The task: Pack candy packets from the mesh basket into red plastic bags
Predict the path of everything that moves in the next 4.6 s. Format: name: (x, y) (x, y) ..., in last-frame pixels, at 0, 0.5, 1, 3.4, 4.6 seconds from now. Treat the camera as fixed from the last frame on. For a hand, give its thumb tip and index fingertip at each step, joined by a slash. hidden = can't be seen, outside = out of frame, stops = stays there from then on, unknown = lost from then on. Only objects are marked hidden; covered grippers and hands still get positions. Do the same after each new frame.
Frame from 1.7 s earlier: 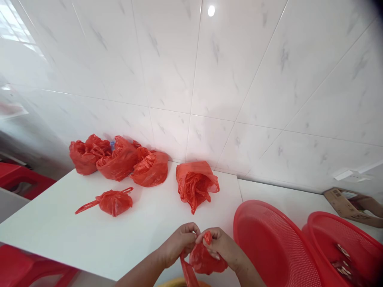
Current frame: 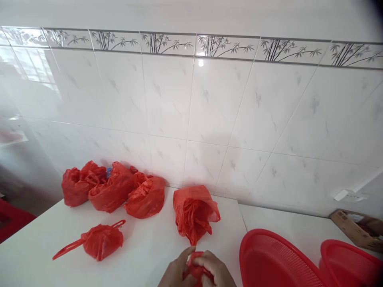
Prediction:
red plastic bag: (198, 269) (201, 273) outside (119, 252) (119, 252)
right hand: (201, 276)/(190, 270) (208, 264)/(207, 254) (209, 276)/(210, 270) (191, 222)/(189, 219) (240, 276)/(235, 282)

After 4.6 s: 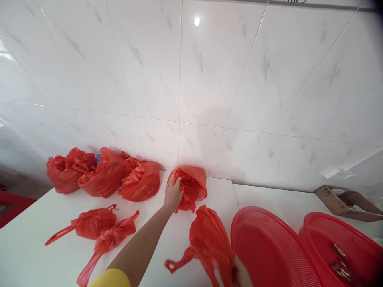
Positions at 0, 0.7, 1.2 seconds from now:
red plastic bag: (194, 249) (184, 248) (157, 212)
left hand: (181, 191)/(180, 178) (175, 247)/(180, 239) (158, 230)/(155, 214)
right hand: (229, 251)/(224, 256) (228, 244)/(227, 240) (230, 245)/(228, 240)

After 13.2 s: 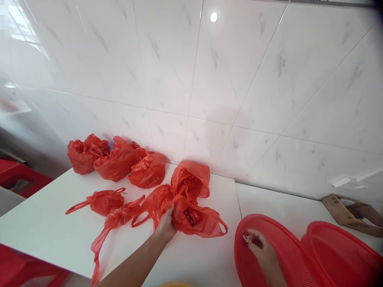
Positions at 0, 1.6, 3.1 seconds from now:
small candy packets: (247, 238) (252, 242) (187, 218)
right hand: (249, 243)/(249, 234) (247, 236)/(250, 239) (215, 227)/(218, 230)

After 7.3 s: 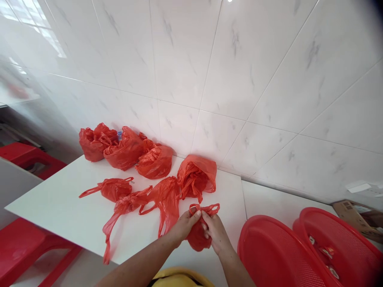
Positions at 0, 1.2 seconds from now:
left hand: (202, 213)/(206, 220) (197, 210)/(201, 208)
right hand: (202, 209)/(201, 220) (207, 220)/(205, 208)

